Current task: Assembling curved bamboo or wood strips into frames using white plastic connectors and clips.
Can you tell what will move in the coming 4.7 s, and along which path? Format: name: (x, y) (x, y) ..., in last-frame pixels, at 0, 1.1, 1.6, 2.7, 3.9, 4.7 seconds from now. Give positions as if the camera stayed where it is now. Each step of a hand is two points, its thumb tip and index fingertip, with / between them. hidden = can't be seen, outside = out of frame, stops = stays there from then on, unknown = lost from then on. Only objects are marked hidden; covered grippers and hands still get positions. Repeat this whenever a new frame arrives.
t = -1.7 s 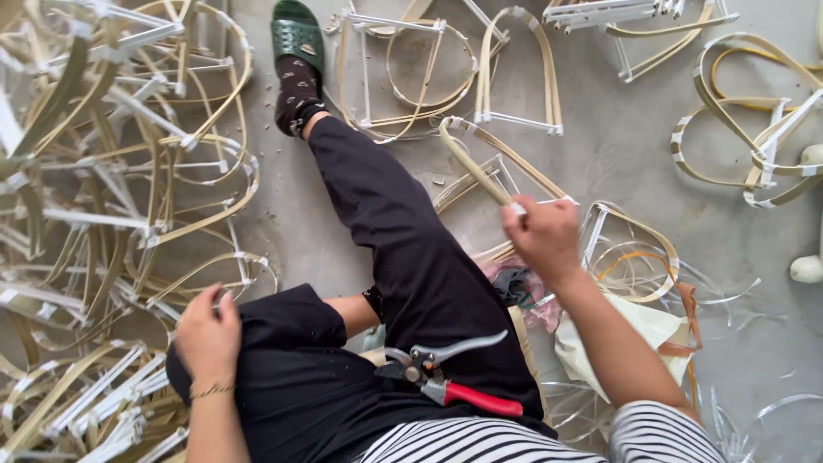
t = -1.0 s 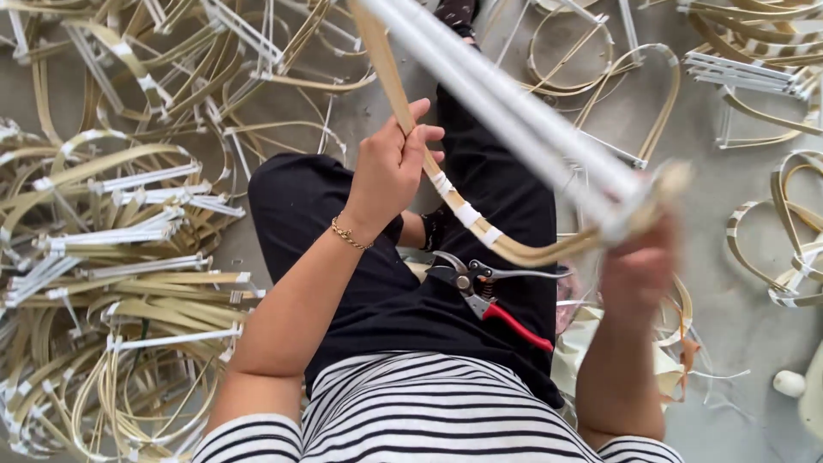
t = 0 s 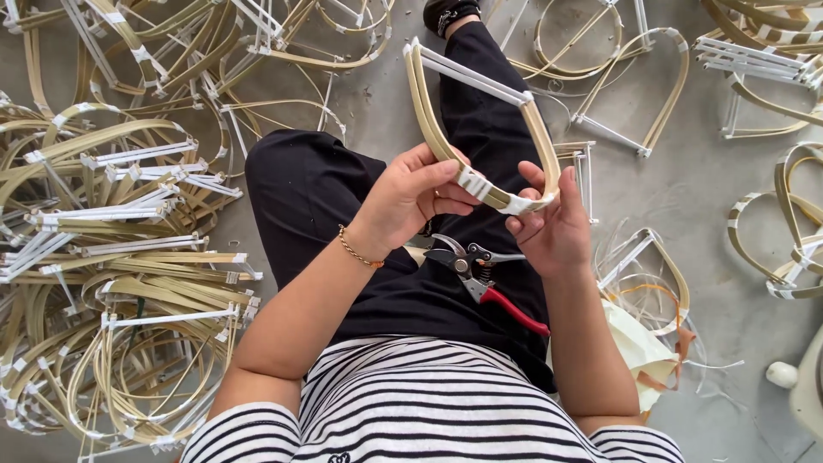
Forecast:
arched bamboo frame with white crossbar: (482, 129) (504, 197) (487, 231) (476, 217) (433, 135) (386, 66)
left hand: (451, 164)/(466, 163) (469, 184)/(454, 194) (474, 209)/(457, 215) (462, 188)/(456, 199) (404, 109)/(430, 102) (333, 91)/(349, 95)
right hand: (574, 172)/(525, 168) (580, 191)/(568, 182) (520, 225)/(517, 252) (484, 227)/(490, 200) (477, 183)/(483, 160) (597, 222)/(601, 216)

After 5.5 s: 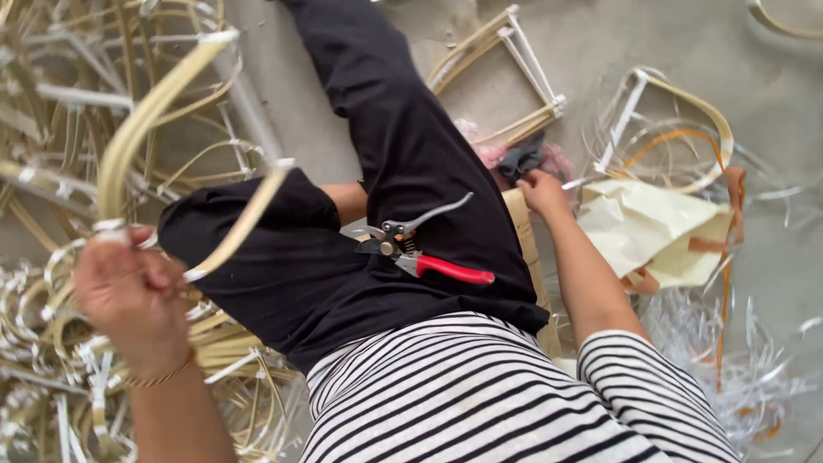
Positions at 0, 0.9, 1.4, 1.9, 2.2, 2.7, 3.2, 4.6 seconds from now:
arched bamboo frame with white crossbar: (193, 154) outside hidden hidden hidden hidden hidden hidden
arched bamboo frame with white crossbar: (495, 80) (462, 84) (192, 275) (43, 292) (52, 320) (116, 303) (168, 350) (32, 378)
left hand: (107, 243)/(143, 254) outside (232, 274)/(250, 258) (159, 269)/(187, 235) (157, 266)/(172, 236) (173, 333)/(94, 305) (243, 324)/(223, 284) (128, 289)/(136, 242)
right hand: (518, 179)/(527, 172) (498, 79)/(509, 70) (356, 278)/(335, 263) (235, 326)/(190, 258) (224, 352)/(165, 322) (280, 198)/(255, 146) (306, 191)/(334, 164) (216, 314)/(161, 284)

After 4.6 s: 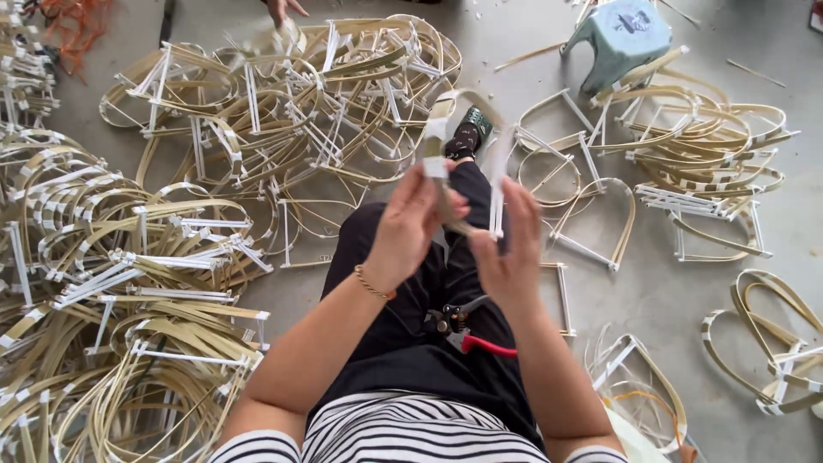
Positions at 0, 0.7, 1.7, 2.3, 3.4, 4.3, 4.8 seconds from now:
arched bamboo frame with white crossbar: (463, 161) (502, 223) (494, 227) (495, 226) (476, 238) (445, 257) (348, 276)
left hand: (429, 181)/(448, 167) (497, 230)/(507, 198) (492, 197)/(495, 174) (491, 194)/(489, 187) (424, 244)/(433, 239) (409, 200)/(412, 198) (380, 195)/(384, 199)
right hand: (481, 218)/(513, 176) (504, 233)/(515, 207) (550, 202)/(548, 187) (563, 220)/(561, 202) (552, 279)/(515, 285) (485, 327)/(460, 336) (450, 356)/(450, 300)

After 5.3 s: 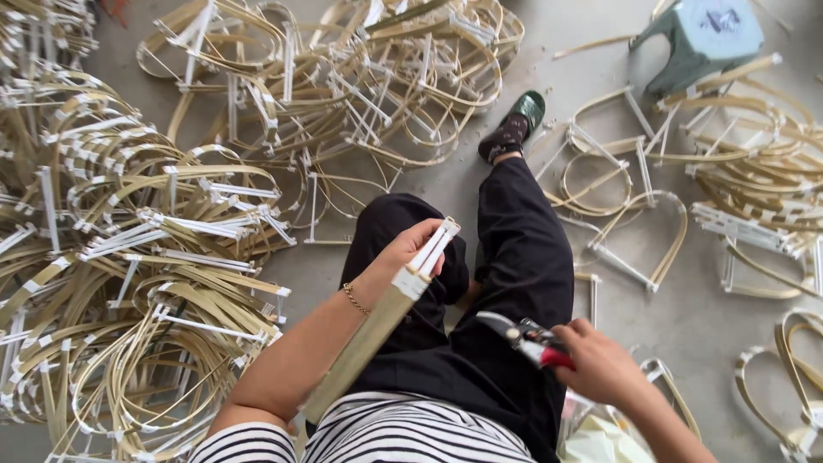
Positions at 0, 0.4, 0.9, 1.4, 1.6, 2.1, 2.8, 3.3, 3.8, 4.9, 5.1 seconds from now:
red-handled pruning shears: (530, 342) (557, 308) (536, 315) (536, 319) (536, 320) (512, 320) (520, 278) (557, 297) (538, 302) (514, 317) (508, 318)
arched bamboo frame with white crossbar: (383, 315) (416, 380) (406, 380) (418, 377) (418, 378) (445, 348) (407, 304) (408, 359) (414, 365) (423, 372) (425, 372)
left hand: (441, 236)/(457, 238) (477, 277)/(494, 264) (479, 279)/(494, 277) (490, 282)/(500, 284) (491, 286)/(502, 286) (484, 288)/(493, 293) (405, 262)/(408, 211) (470, 281)/(486, 283) (475, 278)/(477, 291) (478, 279)/(472, 298) (478, 281)/(470, 299)
right hand: (556, 373)/(555, 328) (547, 358)/(545, 328) (533, 366)/(529, 293) (529, 374)/(524, 301) (530, 373)/(526, 302) (511, 345)/(511, 320) (492, 299)/(494, 275) (532, 345)/(525, 292) (538, 329)/(544, 296) (512, 357)/(506, 294) (503, 350)/(501, 306)

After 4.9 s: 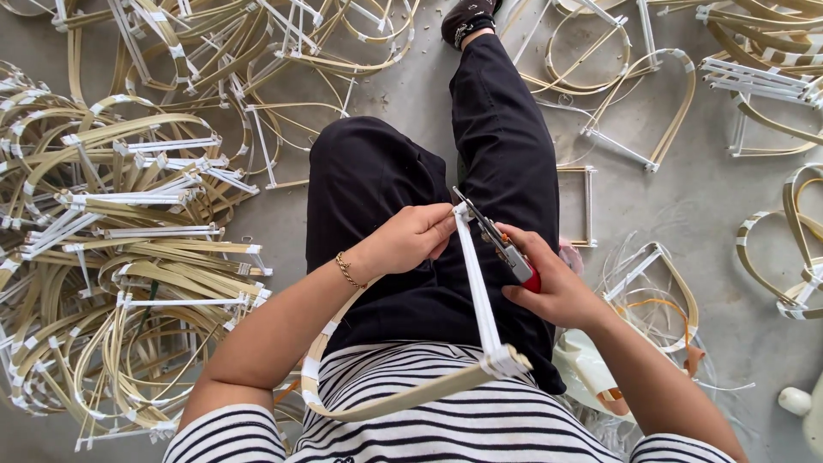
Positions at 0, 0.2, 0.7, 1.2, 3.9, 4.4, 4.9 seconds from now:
red-handled pruning shears: (505, 251) (501, 249) (481, 297) (487, 309) stops
arched bamboo frame with white crossbar: (411, 328) (413, 326) (249, 326) (214, 347) hidden hidden hidden
arched bamboo frame with white crossbar: (576, 206) (576, 206) (576, 206) (554, 204) hidden (631, 158) (591, 159)
arched bamboo frame with white tape bands: hidden hidden hidden hidden (281, 386) (252, 375) (175, 233)
left hand: (459, 217)/(455, 239) (460, 219)/(454, 239) (249, 245)/(262, 247) (230, 351)/(219, 340) (317, 378)/(302, 362) (272, 358)/(277, 362) (52, 330)/(149, 317)
right hand: (507, 294)/(494, 226) (497, 285)/(491, 237) (521, 312)/(511, 260) (586, 230)/(607, 238) unknown

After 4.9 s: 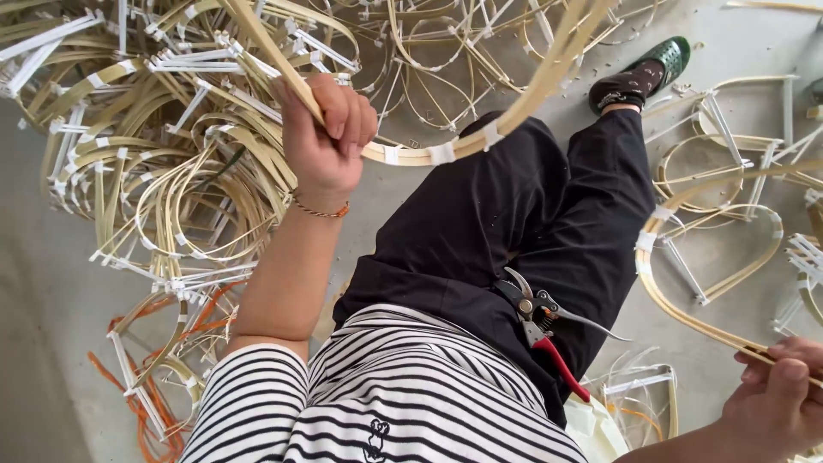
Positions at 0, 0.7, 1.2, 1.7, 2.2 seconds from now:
arched bamboo frame with white crossbar: (739, 257) (735, 206) (762, 273) (711, 250) (649, 291)
right hand: (799, 375)/(772, 373) outside/(783, 347) outside (783, 334)/(791, 301) (697, 368)/(713, 324)

